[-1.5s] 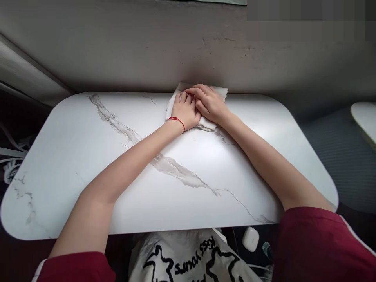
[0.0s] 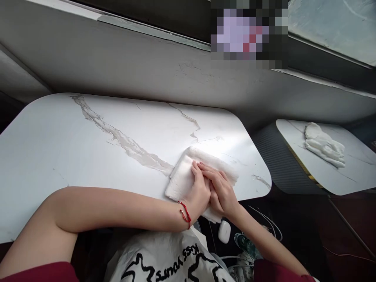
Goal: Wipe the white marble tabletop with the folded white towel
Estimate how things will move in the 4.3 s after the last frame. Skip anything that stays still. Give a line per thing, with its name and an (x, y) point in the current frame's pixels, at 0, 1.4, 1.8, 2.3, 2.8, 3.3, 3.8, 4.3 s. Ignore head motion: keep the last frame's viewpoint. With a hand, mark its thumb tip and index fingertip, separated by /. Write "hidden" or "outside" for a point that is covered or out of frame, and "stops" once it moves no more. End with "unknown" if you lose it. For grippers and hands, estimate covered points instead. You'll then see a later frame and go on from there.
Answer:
folded white towel: (201, 180) (205, 118) (205, 118) (206, 121) (227, 162) (237, 159) (232, 127) (230, 118)
left hand: (205, 190)/(208, 175) (206, 122)/(207, 110) (207, 122)/(207, 111) (208, 126)/(207, 112) (229, 172)/(234, 152) (237, 165)/(240, 150) (233, 131)/(233, 119) (232, 121)/(231, 112)
right hand: (207, 185)/(196, 169) (205, 114)/(198, 110) (206, 112)/(198, 110) (206, 117)/(198, 113) (228, 158)/(219, 148) (237, 153)/(230, 144) (232, 121)/(224, 118) (231, 112)/(224, 110)

